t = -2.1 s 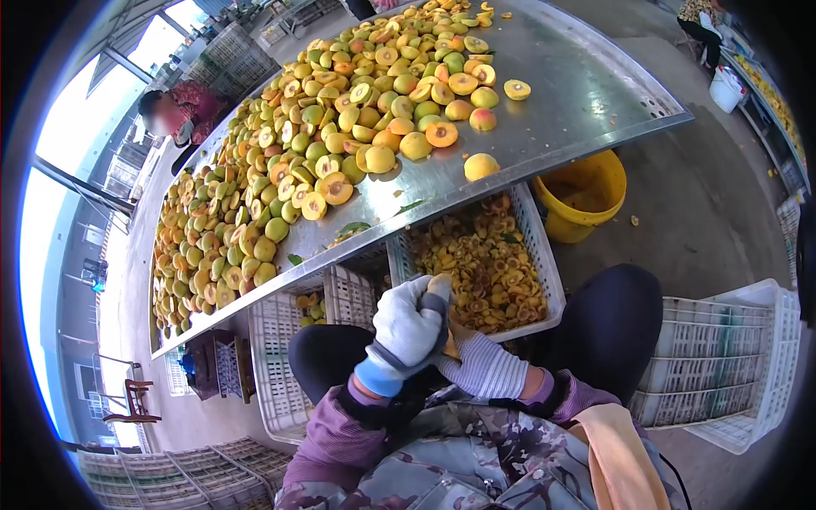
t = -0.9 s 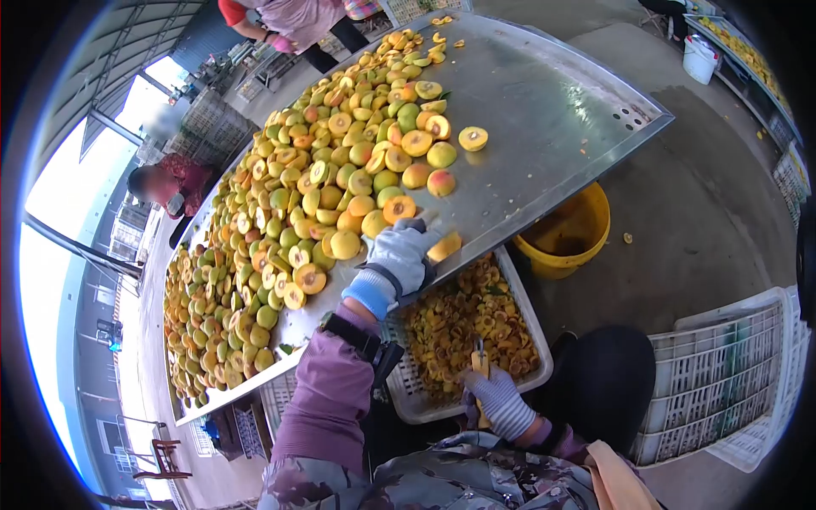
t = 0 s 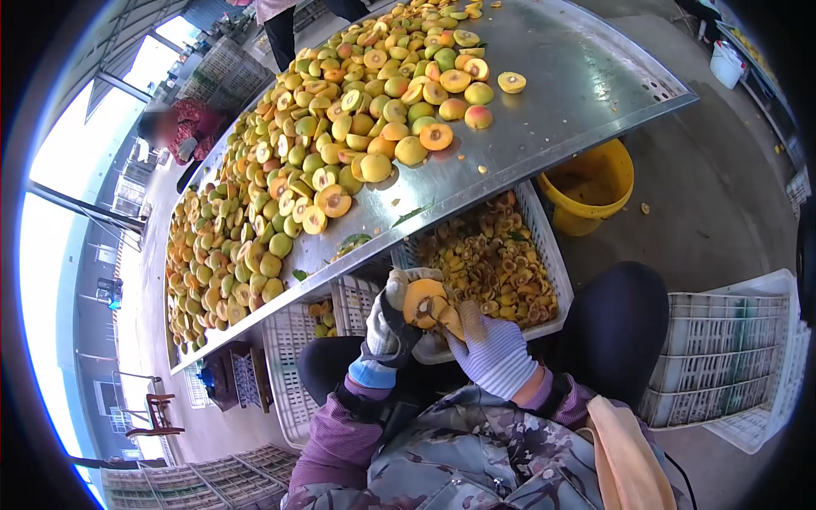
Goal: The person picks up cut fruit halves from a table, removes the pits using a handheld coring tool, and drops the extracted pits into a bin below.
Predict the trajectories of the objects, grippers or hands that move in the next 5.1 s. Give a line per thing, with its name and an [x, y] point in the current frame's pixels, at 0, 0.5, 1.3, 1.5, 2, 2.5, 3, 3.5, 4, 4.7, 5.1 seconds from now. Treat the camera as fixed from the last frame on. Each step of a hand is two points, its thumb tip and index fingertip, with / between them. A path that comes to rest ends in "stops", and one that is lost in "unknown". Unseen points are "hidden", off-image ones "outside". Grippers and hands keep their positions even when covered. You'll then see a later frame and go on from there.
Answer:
wooden-handled coring tool: [447, 317] [439, 335] [451, 350] [457, 351] [479, 342] [477, 314] [466, 304] [442, 329] [444, 338] [448, 350] [448, 351]
yellow peach half: [425, 302] [418, 326] [443, 321] [456, 300] [327, 304] hidden hidden hidden hidden hidden hidden
yellow peach half: [333, 201] [333, 201] [333, 201] [333, 201] [333, 201] [333, 201] [339, 216] [418, 312] [420, 322] [428, 320] [435, 320]
left hand: [387, 274]/[433, 278] [386, 310]/[430, 297] [434, 281]/[454, 306] [458, 288]/[454, 304] [306, 307]/[317, 276] [297, 228]/[285, 207] [339, 212]/[338, 205] [382, 289]/[424, 286] [373, 306]/[423, 295] [388, 297]/[444, 304] [398, 285]/[446, 301]
right hand: [452, 338]/[463, 317] [440, 357]/[449, 337] [434, 371]/[437, 367] [431, 365]/[438, 363] [454, 328]/[455, 333] [461, 319]/[462, 330] [456, 318]/[467, 307] [443, 349]/[456, 325] [442, 359]/[452, 330] [431, 379]/[428, 375] [433, 380]/[427, 377]

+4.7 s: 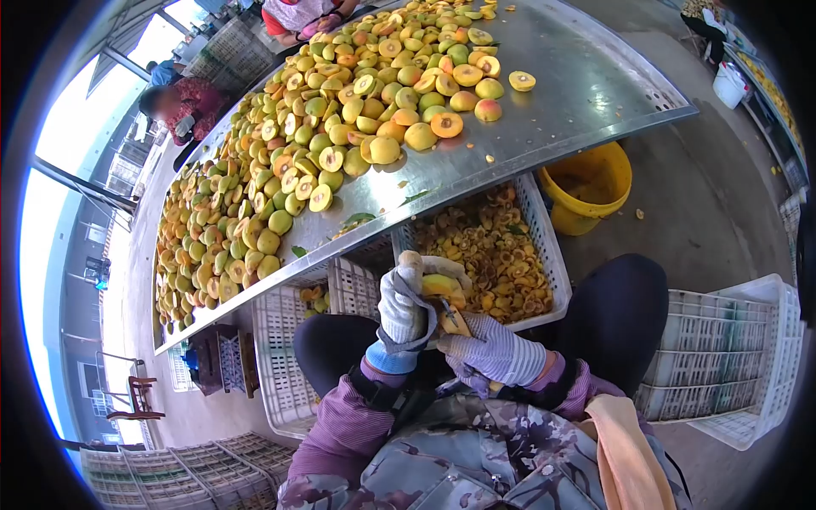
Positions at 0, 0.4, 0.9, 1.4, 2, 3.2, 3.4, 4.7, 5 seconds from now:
wooden-handled coring tool: [455, 325] [454, 327] [442, 335] [481, 304] [483, 282] [450, 327] [455, 333] [506, 271] [472, 283]
yellow peach half: [320, 198] [320, 198] [320, 198] [320, 198] [328, 190] [439, 297] [453, 296] hidden hidden
yellow peach half: [385, 150] [385, 150] [385, 150] [385, 150] [385, 150] [385, 150] [385, 150] [384, 150] [417, 248]
left hand: [406, 261]/[456, 275] [413, 253]/[456, 275] [403, 252]/[458, 268] [265, 316]/[255, 311] [332, 197]/[317, 185] [410, 271]/[447, 283] [436, 273]/[458, 287] [387, 165]/[391, 142] [403, 224]/[423, 221]
right hand: [438, 353]/[433, 351] [438, 355]/[431, 355] [429, 353]/[441, 366] [462, 295]/[465, 306] [468, 295]/[476, 293] [442, 341]/[453, 316] [436, 349]/[440, 331] [491, 281]/[496, 285] [464, 300]/[483, 274]

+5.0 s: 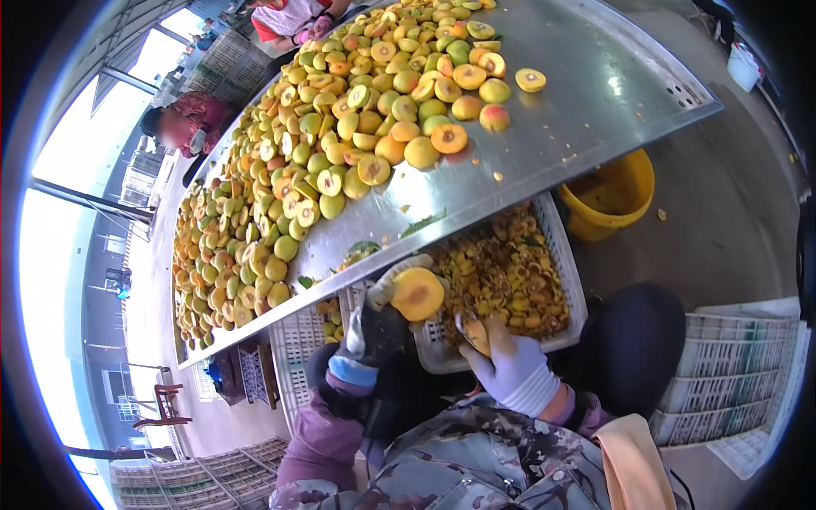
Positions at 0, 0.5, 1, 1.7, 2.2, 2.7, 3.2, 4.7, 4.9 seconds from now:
wooden-handled coring tool: [474, 333] [457, 361] [463, 382] [498, 330] [502, 316] [463, 356] [456, 366] [462, 386] [491, 359]
yellow peach half: [417, 293] [438, 345] [458, 352] hidden hidden hidden hidden hidden hidden
yellow peach half: [374, 170] [374, 170] [374, 170] [374, 170] [393, 182] [440, 344] [434, 357] [429, 330] hidden
left hand: [395, 281]/[422, 263] [402, 332]/[447, 315] [428, 327]/[474, 332] [291, 256]/[279, 227] [384, 187]/[376, 169] [422, 340]/[452, 317] [399, 344]/[442, 325] [410, 314]/[432, 311] [276, 353]/[287, 343]
right hand: [466, 351]/[486, 323] [447, 378]/[465, 353] [450, 401]/[452, 402] [485, 341]/[486, 352] [485, 330]/[492, 324] [458, 370]/[474, 348] [453, 383]/[470, 359] [453, 407]/[466, 418] [478, 338]/[478, 348]

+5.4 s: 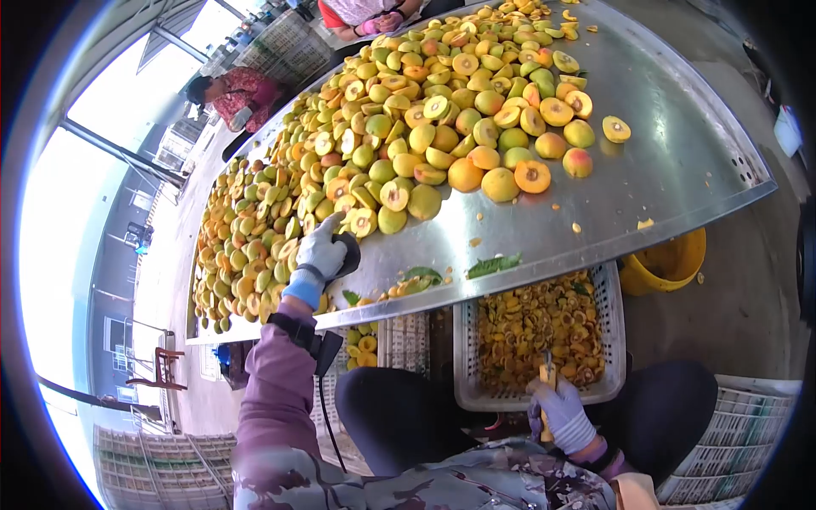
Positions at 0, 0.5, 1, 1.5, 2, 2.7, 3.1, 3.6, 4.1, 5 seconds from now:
wooden-handled coring tool: [548, 382] [538, 379] [512, 412] [510, 428] [517, 428] [516, 443] [508, 460] [529, 419] [598, 388] [527, 429]
yellow peach half: [361, 223] [369, 238] [492, 396] [506, 417] [524, 421] [525, 429] [528, 457] hidden hidden hidden
left hand: [341, 239]/[340, 217] [370, 245]/[369, 227] [457, 370]/[501, 360] [474, 401]/[512, 381] [495, 423]/[522, 380] [524, 418]/[531, 415] [538, 448]/[521, 446] [324, 375]/[329, 365] [300, 384]/[293, 372] [290, 405]/[288, 396]
right hand: [533, 385]/[534, 393] [525, 393]/[538, 372] [507, 427]/[525, 409] [491, 443]/[505, 415] [502, 450]/[499, 431] [489, 456]/[484, 449] [486, 481]/[481, 480] [520, 400]/[518, 409] [588, 398]/[604, 376] [513, 440]/[529, 424]

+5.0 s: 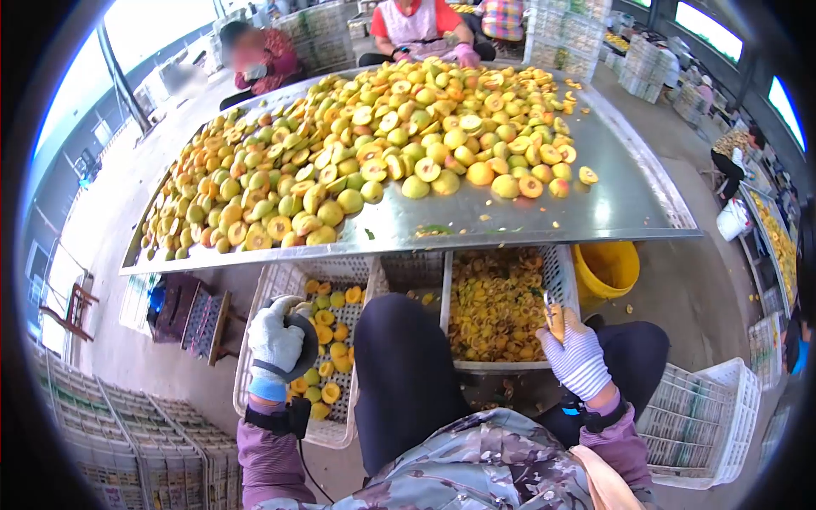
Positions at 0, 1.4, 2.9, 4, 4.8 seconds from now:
wooden-handled coring tool: [555, 320] [762, 355] hidden [617, 203] [563, 140]
left hand: [299, 314]/[298, 304] [459, 276]/[453, 266] unknown
right hand: [544, 331]/[554, 318] [780, 346]/[785, 338] unknown

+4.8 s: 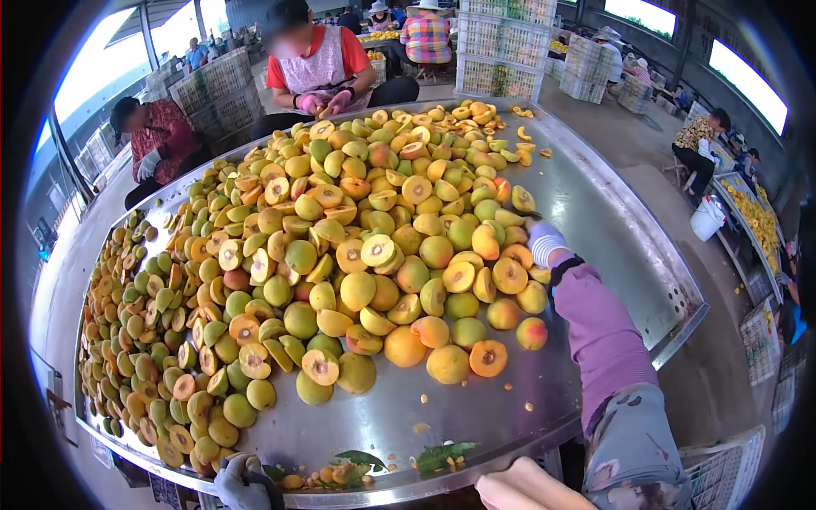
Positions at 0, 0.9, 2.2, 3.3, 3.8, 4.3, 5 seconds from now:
wooden-handled coring tool: [529, 227] [478, 166] [384, 302] outside outside outside outside
orange peach half: hidden [350, 462] [350, 462] [353, 481] outside outside outside
left hand: [251, 459]/[246, 455] [250, 460]/[248, 456] [256, 464]/[251, 461] [377, 501]/[355, 473] outside outside outside
right hand: [527, 232]/[529, 229] [481, 177]/[483, 163] [410, 327]/[384, 313] outside outside outside outside

